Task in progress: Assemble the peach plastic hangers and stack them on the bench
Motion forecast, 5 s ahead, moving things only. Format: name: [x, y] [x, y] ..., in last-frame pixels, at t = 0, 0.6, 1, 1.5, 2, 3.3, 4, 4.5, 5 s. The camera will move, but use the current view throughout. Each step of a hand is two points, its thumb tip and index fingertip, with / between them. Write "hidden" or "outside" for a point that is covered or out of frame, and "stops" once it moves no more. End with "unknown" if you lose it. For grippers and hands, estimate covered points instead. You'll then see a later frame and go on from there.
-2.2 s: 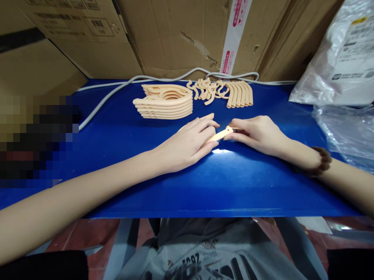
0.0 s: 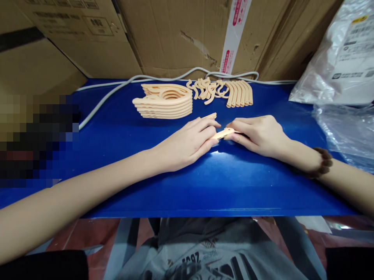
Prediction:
peach folding plastic hanger: [220, 135] [222, 137] [222, 137] [225, 147] [216, 155] [215, 160] [215, 161] [211, 157] [211, 157]
left hand: [217, 141]/[218, 143] [218, 144]/[214, 147] [218, 144]/[215, 146] [220, 144]/[217, 149] [204, 141]/[217, 139] [213, 142]/[215, 135] [214, 139]/[212, 138] [209, 138]/[209, 136] [209, 138]/[209, 136]
right hand: [227, 137]/[228, 133] [226, 141]/[223, 134] [226, 141]/[227, 137] [226, 152]/[245, 148] [224, 168]/[236, 148] [224, 156]/[238, 143] [220, 178]/[230, 162] [223, 165]/[217, 160] [225, 161]/[215, 158]

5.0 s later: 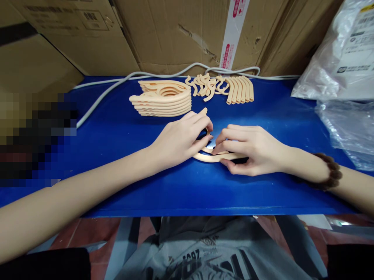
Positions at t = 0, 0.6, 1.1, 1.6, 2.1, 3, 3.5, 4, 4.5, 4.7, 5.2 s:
peach folding plastic hanger: [211, 155] [210, 155] [210, 156] [210, 156] [210, 155] [210, 148] [210, 148] [212, 147] [213, 141] stops
left hand: [209, 136]/[209, 133] [209, 136]/[210, 134] [210, 136]/[210, 134] [210, 136]/[210, 134] [209, 137]/[209, 134] [208, 137]/[210, 133] [208, 138]/[210, 133] [210, 138]/[212, 135] [212, 133]/[216, 134] [204, 129]/[216, 133] [194, 133]/[218, 133]
right hand: [225, 159]/[214, 156] [224, 159]/[215, 158] [224, 159]/[213, 159] [224, 158]/[213, 160] [223, 157]/[215, 155] [220, 150]/[219, 143] [219, 151]/[217, 142] [221, 152]/[220, 140] [220, 146]/[219, 133] stops

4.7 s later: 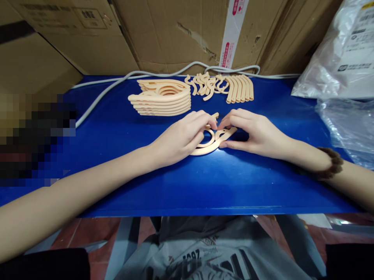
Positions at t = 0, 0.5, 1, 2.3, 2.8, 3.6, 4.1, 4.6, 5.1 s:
peach folding plastic hanger: [212, 139] [211, 139] [208, 138] [234, 149] [232, 118] [231, 118] [196, 16] [158, 67] [160, 81]
left hand: [204, 129]/[216, 132] [194, 132]/[218, 132] [189, 130]/[214, 129] [221, 160]/[222, 133] [221, 142]/[225, 103] [217, 141]/[218, 104] [178, 63]/outside [142, 93]/[130, 24] [144, 96]/[141, 47]
right hand: [220, 146]/[219, 133] [221, 146]/[218, 130] [221, 140]/[218, 129] [227, 141]/[224, 133] [252, 98]/[243, 112] [241, 106]/[244, 123] [240, 113]/[232, 115] [226, 139]/[220, 124] [227, 139]/[220, 124]

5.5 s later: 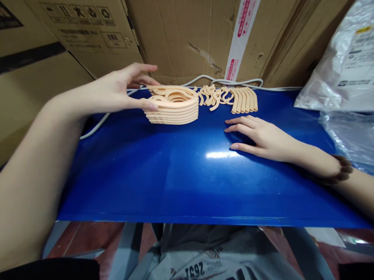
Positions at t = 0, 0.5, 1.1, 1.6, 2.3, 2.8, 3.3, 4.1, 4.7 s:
left hand: [158, 109]/[158, 69] [159, 110]/[158, 68] [159, 110]/[160, 74] [159, 111]/[161, 76] [158, 115]/[159, 77] [160, 112]/[157, 76] [158, 109]/[157, 80] [159, 110]/[157, 80] [220, 150]/[233, 121]

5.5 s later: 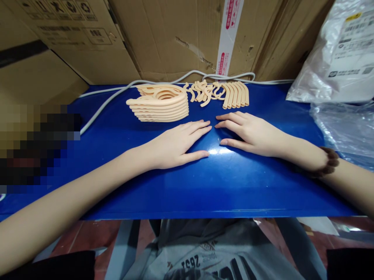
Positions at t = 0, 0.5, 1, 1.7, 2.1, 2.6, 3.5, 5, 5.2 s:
curved peach hanger arm: [227, 95] [227, 95] [227, 96] [220, 121] [215, 124] [213, 128] [214, 128] [215, 131] [216, 131]
curved peach hanger arm: [231, 95] [231, 95] [232, 95] [225, 121] [220, 124] [219, 129] [219, 129] [221, 132] [221, 132]
bunch of peach hanger arms: [241, 94] [241, 94] [241, 94] [241, 94] [241, 94] [240, 93] [236, 93] [233, 93] [233, 93]
left hand: [210, 155]/[210, 129] [210, 154]/[212, 128] [210, 155]/[211, 128] [208, 154]/[213, 125] [207, 157]/[216, 135] [209, 157]/[217, 134] [209, 157]/[217, 135] [209, 157]/[219, 137] [209, 157]/[219, 137]
right hand: [221, 145]/[215, 128] [223, 128]/[220, 109] [220, 133]/[217, 114] [210, 167]/[210, 149] [211, 170]/[204, 155] [233, 114]/[234, 103] [231, 119]/[229, 105] [229, 123]/[226, 105] [228, 123]/[227, 104]

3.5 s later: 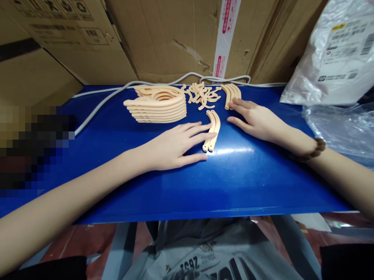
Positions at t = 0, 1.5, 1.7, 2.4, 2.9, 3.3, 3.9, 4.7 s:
curved peach hanger arm: [212, 129] [213, 132] [213, 132] [213, 132] [212, 135] [216, 142] [210, 160] [210, 155]
curved peach hanger arm: [217, 130] [218, 133] [218, 133] [218, 133] [218, 135] [223, 141] [225, 146] [223, 155]
peach hanger hook: hidden hidden hidden [213, 95] [212, 92] [204, 81] [222, 101] [215, 108]
left hand: [207, 157]/[215, 135] [207, 157]/[217, 138] [207, 157]/[217, 138] [206, 156]/[217, 139] [207, 164]/[217, 142] [212, 174]/[223, 149] [224, 161]/[214, 158] [212, 146]/[207, 134]
right hand: [228, 120]/[226, 107] [226, 124]/[223, 106] [226, 124]/[224, 106] [223, 120]/[216, 108] [210, 94]/[214, 96] [205, 89]/[207, 91] [219, 106]/[225, 110] [214, 117]/[218, 116]

